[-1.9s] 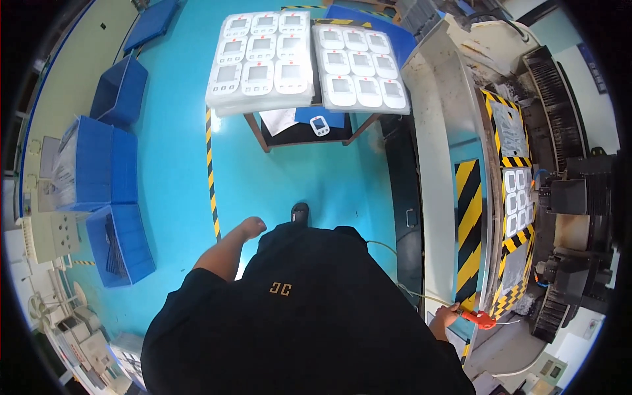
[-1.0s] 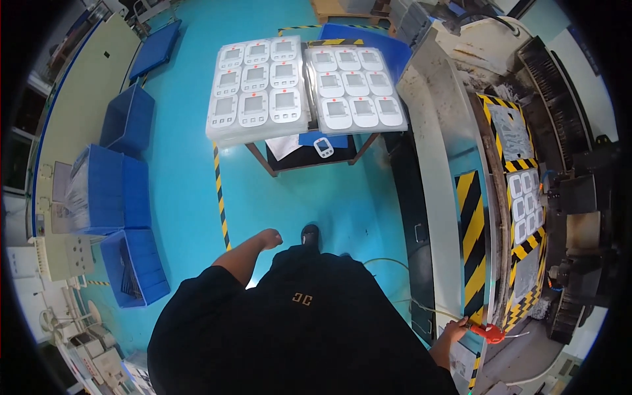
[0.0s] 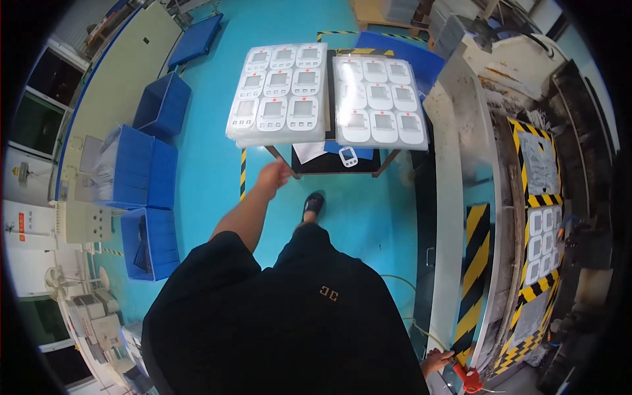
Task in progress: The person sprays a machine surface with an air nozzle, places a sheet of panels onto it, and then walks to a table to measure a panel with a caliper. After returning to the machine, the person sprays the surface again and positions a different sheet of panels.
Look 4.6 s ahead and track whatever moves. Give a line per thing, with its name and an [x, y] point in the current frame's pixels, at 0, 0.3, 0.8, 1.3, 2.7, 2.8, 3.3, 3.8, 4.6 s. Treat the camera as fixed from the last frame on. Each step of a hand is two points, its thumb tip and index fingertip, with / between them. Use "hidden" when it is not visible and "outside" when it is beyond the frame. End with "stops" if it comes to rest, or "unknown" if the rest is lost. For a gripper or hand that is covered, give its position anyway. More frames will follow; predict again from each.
orange air blow gun: [469, 379] [469, 379] hidden hidden [433, 355] [437, 355] [408, 351] [476, 378] [476, 378]
white panel with clear window: [273, 114] [273, 114] [276, 113] [270, 105] [459, 219] [457, 220] [374, 207] [311, 361] outside
left hand: [280, 160]/[285, 166] [266, 132]/[273, 142] [262, 129]/[268, 134] [264, 126]/[274, 134] [451, 237]/[480, 201] [447, 237]/[479, 206] [371, 186]/[395, 188] [333, 355]/[343, 366] outside
right hand: [454, 351]/[444, 349] [392, 283]/[397, 284] [284, 125]/[289, 121] [281, 97]/[284, 96] [415, 356]/[428, 356] [417, 356]/[430, 355] [403, 355]/[417, 349] outside/[375, 394] outside

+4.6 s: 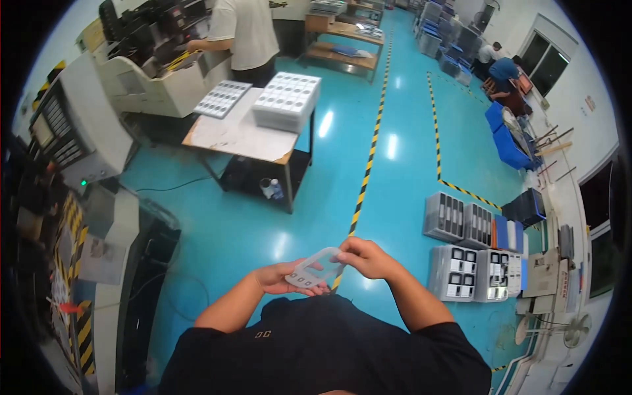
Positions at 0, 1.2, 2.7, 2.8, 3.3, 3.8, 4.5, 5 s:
white panel with clear window: [315, 269] [402, 51] [343, 17] [343, 17] [346, 15] [365, 20] [381, 38] [385, 53]
steel dial caliper: hidden hidden [347, 28] [346, 28] [350, 19] [358, 18] [362, 32] [365, 43]
left hand: [294, 264]/[321, 265] [395, 49]/[396, 52] [341, 15]/[340, 16] [342, 14]/[341, 15] [347, 15]/[347, 15] [370, 22]/[370, 22] [388, 40]/[388, 41] [394, 55]/[395, 56]
right hand: [339, 255]/[339, 254] [402, 53]/[400, 53] [345, 28]/[343, 29] [344, 29]/[343, 30] [348, 21]/[346, 22] [363, 22]/[358, 22] [366, 32]/[361, 33] [370, 43]/[365, 45]

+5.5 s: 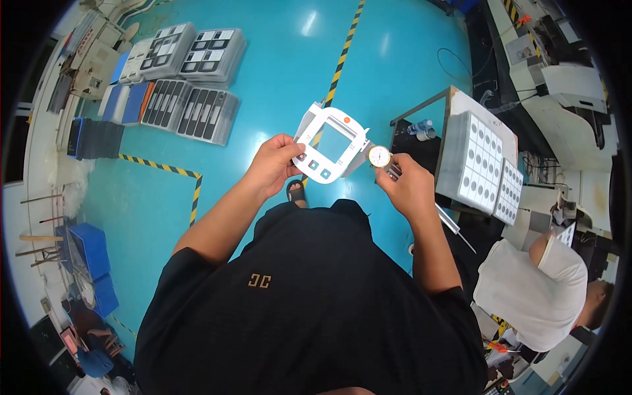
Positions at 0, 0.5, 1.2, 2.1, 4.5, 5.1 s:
white panel with clear window: [329, 145] [332, 60] outside outside outside outside
steel dial caliper: [393, 170] [390, 77] [451, 22] outside outside outside
left hand: [302, 148]/[299, 149] [309, 68]/[305, 68] outside outside outside outside
right hand: [382, 170]/[393, 164] [379, 76]/[388, 71] [443, 19]/[448, 18] outside outside outside

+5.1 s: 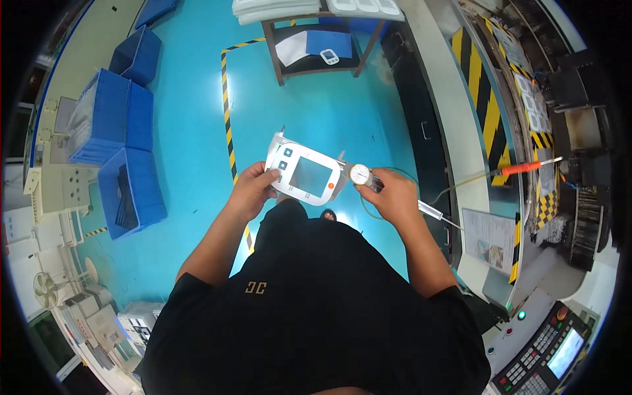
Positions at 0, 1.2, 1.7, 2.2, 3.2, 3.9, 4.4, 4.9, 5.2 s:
white panel with clear window: [305, 174] [328, 44] [329, 34] [330, 26] hidden hidden hidden hidden hidden
steel dial caliper: [374, 183] [402, 102] [388, 162] [303, 182] [276, 364] outside outside outside outside
left hand: [276, 170]/[277, 168] [324, 56]/[324, 56] [326, 63]/[324, 70] [309, 61]/[309, 62] [307, 373]/[289, 372] outside outside outside outside
right hand: [360, 186]/[372, 173] [389, 95]/[397, 106] [381, 151]/[385, 167] [309, 168]/[301, 182] [270, 360]/[267, 357] outside outside outside outside

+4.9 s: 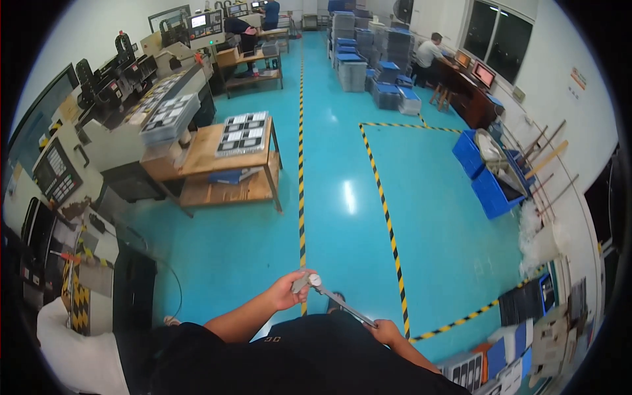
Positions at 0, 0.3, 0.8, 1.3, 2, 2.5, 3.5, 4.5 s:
steel dial caliper: [338, 300] [319, 185] [327, 99] [312, 63] [310, 41] [300, 33] [287, 23] [267, 28]
left hand: [302, 270]/[315, 272] [282, 165]/[293, 166] [305, 83]/[312, 85] [295, 54]/[299, 55] [300, 35]/[302, 36] [292, 30]/[294, 30] [280, 24]/[281, 25] [267, 29]/[267, 29]
right hand: [365, 323]/[375, 329] [355, 198]/[366, 202] [351, 118]/[358, 125] [332, 71]/[337, 73] [321, 47]/[325, 50] [310, 36]/[313, 38] [295, 22]/[296, 21] [286, 27]/[287, 28]

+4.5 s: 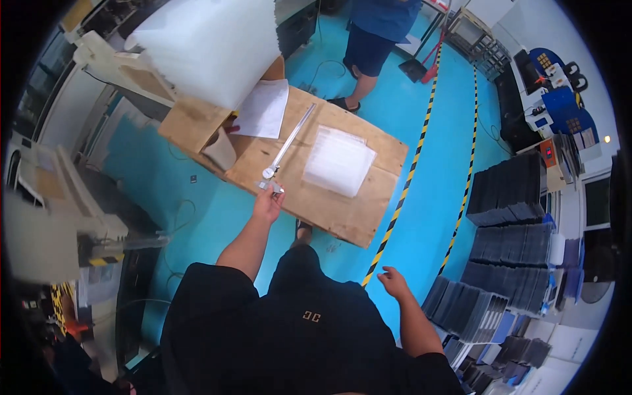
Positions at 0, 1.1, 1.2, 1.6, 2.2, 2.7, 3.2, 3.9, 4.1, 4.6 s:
small stack of translucent sheets: [339, 161] [342, 160] [341, 157] [346, 157] [348, 159] [361, 150] [358, 169] [367, 169] [368, 169] [356, 166]
left hand: [271, 184]/[275, 181] [291, 172]/[285, 178] [307, 161]/[300, 164] [329, 161]/[326, 155] [335, 157]/[330, 150] [331, 152]/[321, 156] [345, 153]/[341, 147] [350, 162]/[340, 149] stops
right hand: [379, 274]/[385, 266] [355, 171]/[359, 172] [355, 169]/[359, 170] [355, 161]/[360, 164] [362, 163]/[360, 167] [366, 157]/[371, 150] [366, 181]/[374, 171] [382, 175]/[401, 171] [383, 175]/[402, 172] [365, 178]/[372, 163]

